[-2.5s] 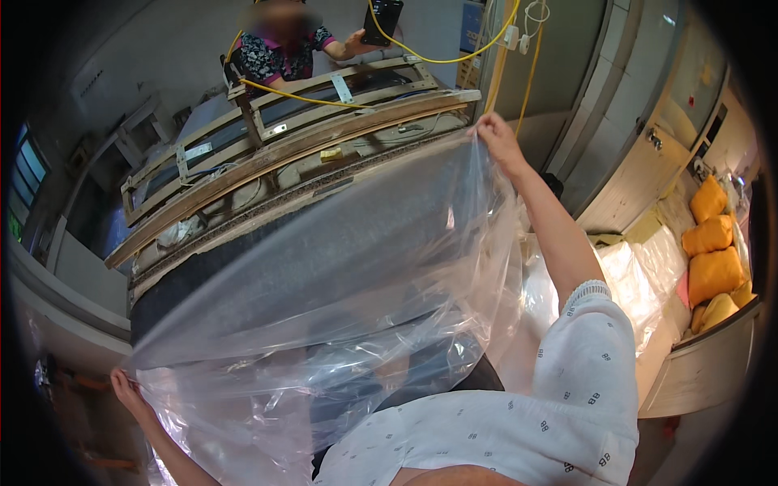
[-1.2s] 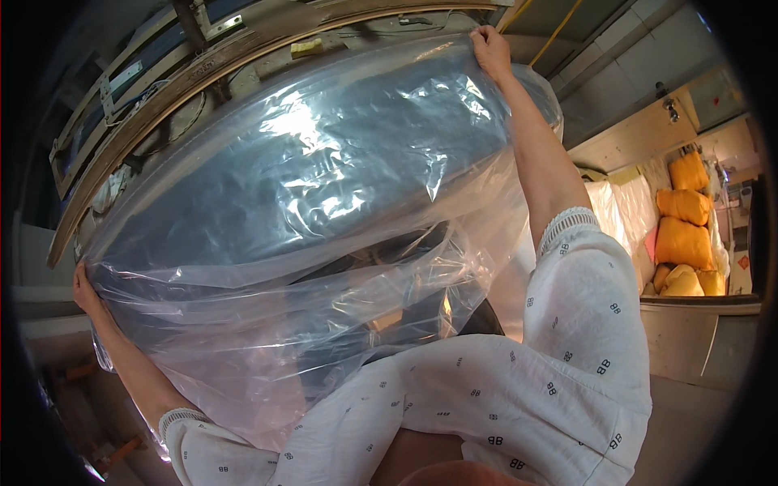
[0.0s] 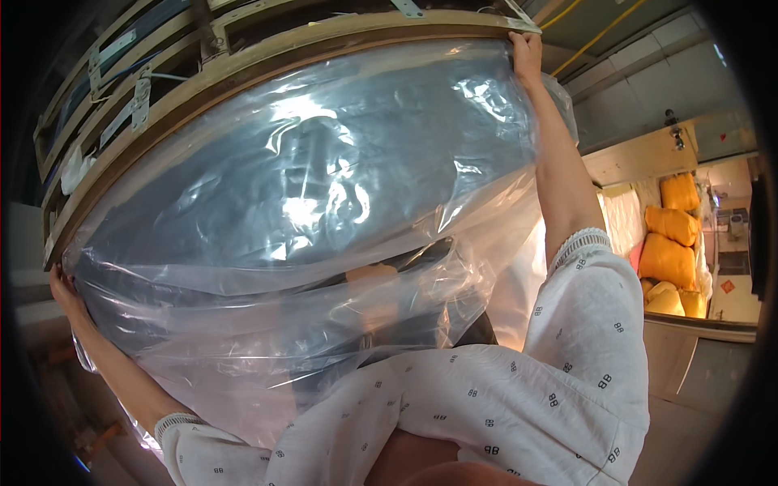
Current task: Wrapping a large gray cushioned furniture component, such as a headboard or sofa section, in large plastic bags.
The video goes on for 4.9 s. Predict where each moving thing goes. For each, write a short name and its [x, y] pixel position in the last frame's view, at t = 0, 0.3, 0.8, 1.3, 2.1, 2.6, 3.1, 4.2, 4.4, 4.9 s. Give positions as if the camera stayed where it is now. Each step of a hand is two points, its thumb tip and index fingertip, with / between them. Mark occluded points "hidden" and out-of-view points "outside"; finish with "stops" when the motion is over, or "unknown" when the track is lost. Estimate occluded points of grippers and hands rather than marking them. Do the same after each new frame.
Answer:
large clear plastic bag: [316, 225] [320, 219] [328, 268] [415, 342] [410, 321] [481, 274] [389, 243] [292, 329] [321, 341] [354, 282]
left hand: [53, 265]/[57, 258] [51, 274]/[58, 266] [51, 349]/[46, 344] [432, 206]/[419, 199] unknown
right hand: [508, 34]/[517, 40] [505, 33]/[509, 37] [529, 116]/[533, 127] [584, 202]/[571, 190] [518, 285]/[519, 270] [667, 210]/[661, 208] [526, 96]/[524, 87] [457, 282]/[450, 268] [582, 327]/[576, 336] [526, 203]/[499, 197]

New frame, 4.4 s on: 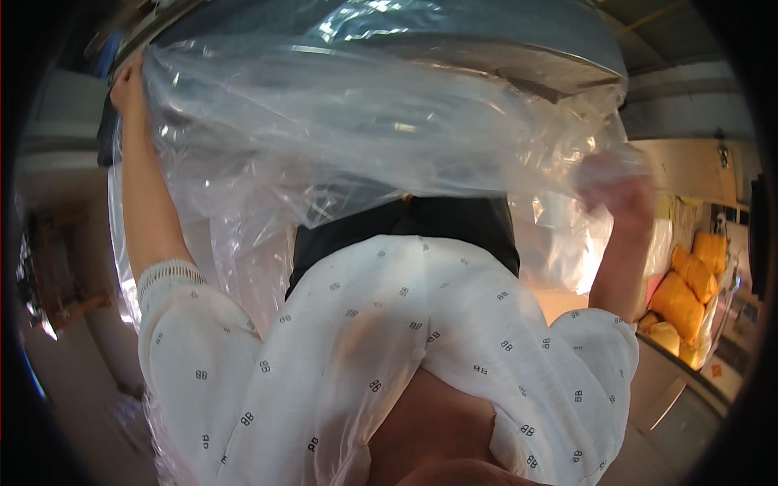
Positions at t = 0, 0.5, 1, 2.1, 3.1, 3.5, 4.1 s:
large clear plastic bag: [359, 122] [405, 105] [415, 78] [410, 89] [376, 57] [373, 49] [381, 45]
left hand: [143, 53]/[138, 59] [119, 99]/[120, 102] [124, 99]/[123, 100] [89, 182]/[88, 170] [129, 49]/[131, 50] [133, 45]/[129, 51] [112, 66]/[118, 68]
right hand: [627, 172]/[623, 176] [578, 90]/[555, 82] [585, 50]/[586, 44] [555, 8]/[565, 0] outside outside outside

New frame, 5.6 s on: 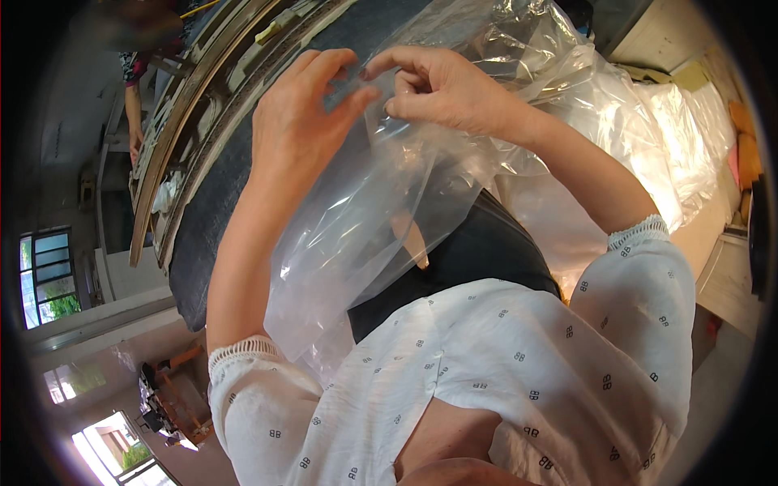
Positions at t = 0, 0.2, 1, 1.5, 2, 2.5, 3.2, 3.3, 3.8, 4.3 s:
large clear plastic bag: [389, 182] [390, 165] [398, 139] [407, 224] [448, 197] [417, 143] [364, 177] [353, 212] [343, 211] [306, 242]
left hand: [353, 91]/[347, 65] [373, 73]/[372, 63] [300, 88]/[283, 77] [130, 362]/[125, 355] [164, 266]/[164, 266] [178, 305]/[174, 306] [166, 316]/[166, 318] [174, 294]/[174, 297] [169, 266]/[170, 267] [166, 267]/[167, 263]
right hand: [398, 107]/[375, 81] [418, 112]/[393, 85] [391, 63]/[397, 49] [524, 160]/[521, 161] [655, 68]/[654, 64] outside outside outside [421, 256]/[403, 230] [339, 243]/[330, 239]

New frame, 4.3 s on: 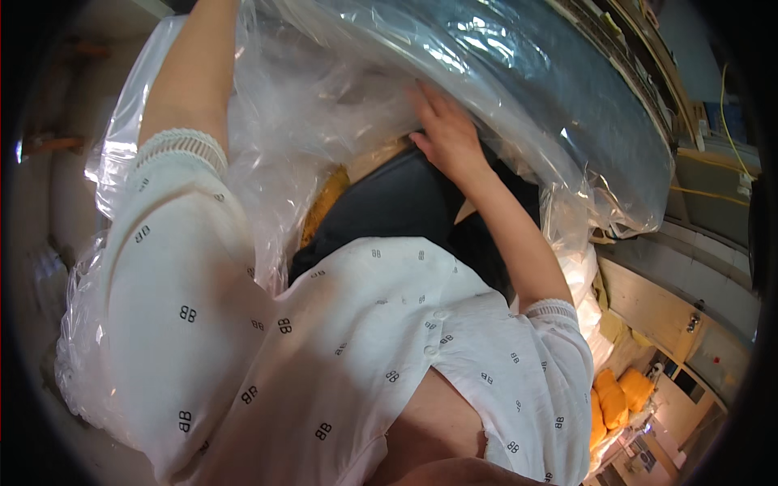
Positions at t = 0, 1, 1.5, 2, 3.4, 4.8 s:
large clear plastic bag: [389, 85] [426, 187] [436, 209] [414, 174] [429, 139] [524, 177]
right hand: [425, 129]/[423, 116] [621, 356]/[619, 332] [563, 384]/[563, 385] [532, 246]/[534, 244] [559, 194]/[555, 176] [673, 233]/[676, 232]

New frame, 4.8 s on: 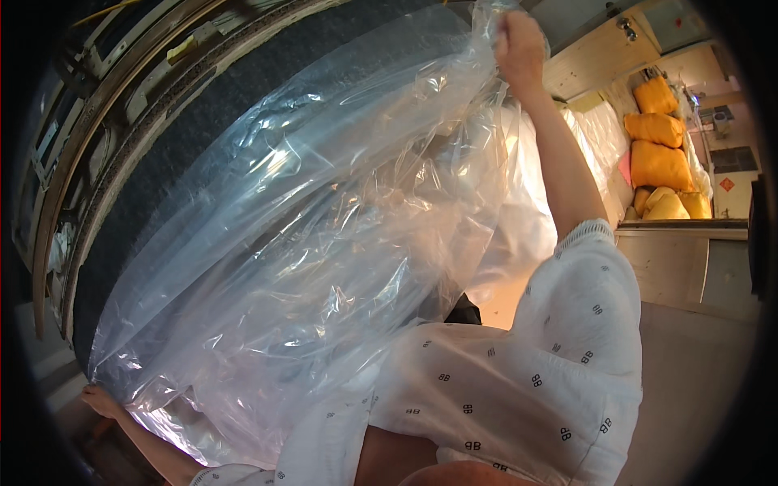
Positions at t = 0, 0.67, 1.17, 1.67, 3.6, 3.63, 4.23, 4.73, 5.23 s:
large clear plastic bag: [322, 237] [305, 247] [309, 268] [236, 293] [184, 339] [187, 339] [199, 365] [247, 275] [287, 243]
left hand: [85, 388]/[86, 389] [86, 390]/[88, 393] [117, 452]/[114, 446] [69, 379]/[66, 376] [61, 380]/[66, 373] [63, 386]/[68, 378] [88, 432]/[83, 424] [80, 424]/[79, 428] [131, 269]/[129, 273]
right hand: [501, 28]/[502, 23] [406, 82]/[396, 56] [389, 40]/[388, 33] outside [434, 2]/outside [436, 4]/outside [446, 15]/outside [362, 109]/[343, 70] [405, 35]/[406, 26]

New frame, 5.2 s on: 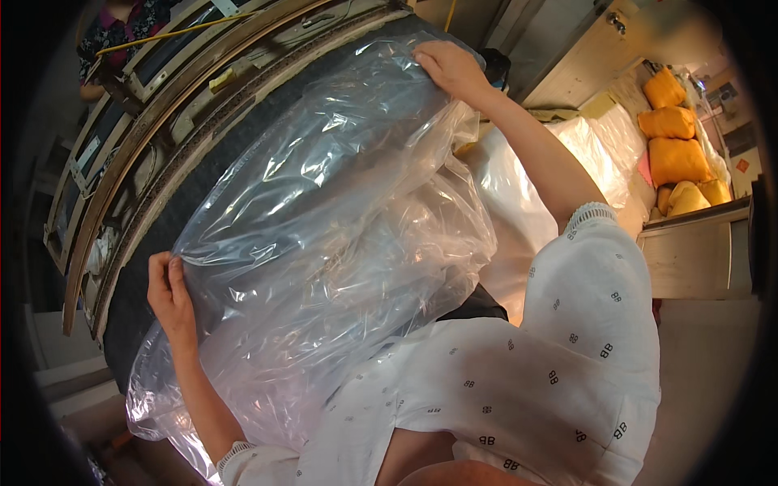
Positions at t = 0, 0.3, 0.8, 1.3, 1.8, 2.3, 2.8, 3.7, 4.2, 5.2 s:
large clear plastic bag: [328, 243] [330, 258] [325, 260] [321, 268] [321, 274] [278, 282] [263, 249] [271, 243] [280, 264] [215, 439]
left hand: [177, 263]/[175, 267] [174, 324]/[171, 325] [172, 322]/[173, 327] [174, 373]/[174, 374] [213, 418]/[210, 415] [104, 357]/[104, 353] [106, 261]/[106, 262] [108, 292]/[107, 293] [326, 310]/[303, 271] outside
right hand: [420, 59]/[421, 51] [402, 61]/[413, 44] [384, 53]/[387, 54] [353, 63]/[364, 62] [324, 81]/[328, 72] [314, 11]/[319, 16] [323, 35]/[330, 32] [323, 59]/[341, 58] [360, 64]/[363, 65] [289, 290]/[265, 291]

